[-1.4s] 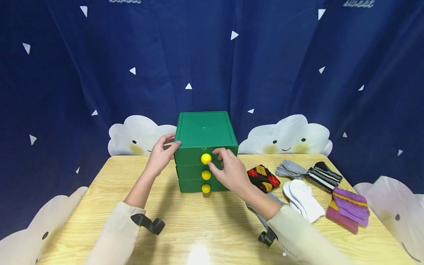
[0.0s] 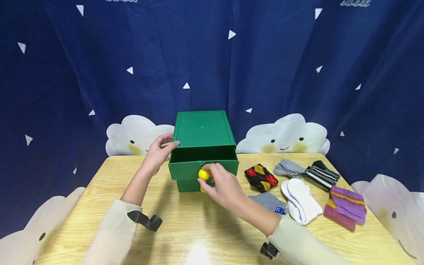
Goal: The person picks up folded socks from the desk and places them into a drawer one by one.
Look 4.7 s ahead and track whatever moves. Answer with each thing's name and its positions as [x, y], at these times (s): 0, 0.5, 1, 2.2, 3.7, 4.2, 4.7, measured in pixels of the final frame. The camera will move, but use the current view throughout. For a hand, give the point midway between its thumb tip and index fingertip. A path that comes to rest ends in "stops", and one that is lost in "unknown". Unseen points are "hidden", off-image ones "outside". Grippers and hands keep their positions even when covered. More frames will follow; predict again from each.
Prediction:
green drawer with yellow knob: [203, 169] [204, 181] [204, 189] stops
right hand: [203, 176] [203, 188] [204, 198] [259, 169] [356, 196] unknown

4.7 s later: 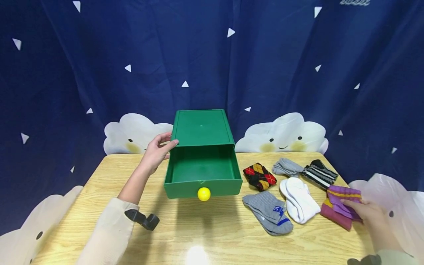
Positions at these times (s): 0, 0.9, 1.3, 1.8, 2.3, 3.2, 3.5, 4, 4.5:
purple, yellow and pink folded socks: hidden [343, 197] [344, 188] [335, 177] [322, 171] [293, 161] [282, 158] [256, 155] [225, 162]

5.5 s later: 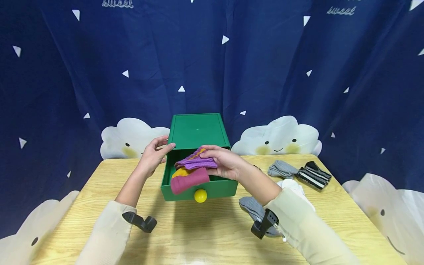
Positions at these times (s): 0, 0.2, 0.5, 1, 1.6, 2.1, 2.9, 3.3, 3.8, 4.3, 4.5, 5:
right hand: [203, 151] [201, 155] [198, 159] [199, 157] [197, 157] [201, 159] [202, 157] [212, 150] [236, 146] [255, 155] [262, 158] [283, 164]

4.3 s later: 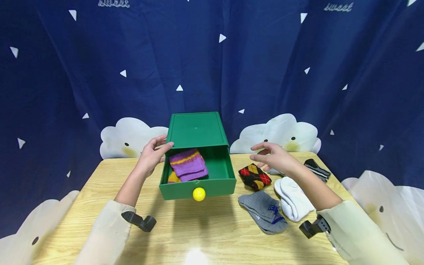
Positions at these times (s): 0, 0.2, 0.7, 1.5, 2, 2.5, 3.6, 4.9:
white folded socks: [293, 199] [293, 199] [293, 199] [293, 199] [293, 197] [290, 195] [292, 183] [272, 171]
right hand: [253, 153] [260, 156] [281, 162] [301, 184] [298, 192] [297, 190] [302, 171] [280, 155]

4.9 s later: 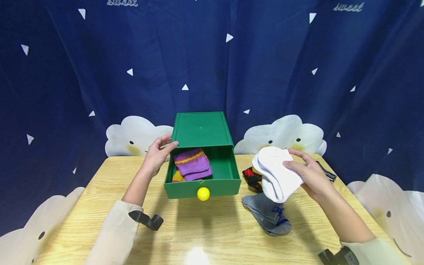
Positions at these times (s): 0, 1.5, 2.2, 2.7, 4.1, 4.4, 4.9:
white folded socks: [278, 173] [227, 155] [216, 152] [209, 157] [207, 164] [206, 163] [204, 162]
right hand: [286, 156] [239, 139] [228, 137] [219, 143] [215, 156] [217, 157] [208, 160]

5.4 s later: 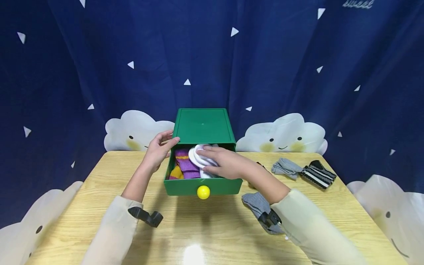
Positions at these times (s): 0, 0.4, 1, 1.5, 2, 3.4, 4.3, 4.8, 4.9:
green drawer with yellow knob: [203, 186] [203, 186] [203, 186] [203, 186] [203, 186] [203, 176] [202, 164] [202, 159] [202, 158]
right hand: [202, 160] [203, 158] [220, 157] [232, 166] [223, 191] [205, 183] [203, 169] [205, 163] [205, 161]

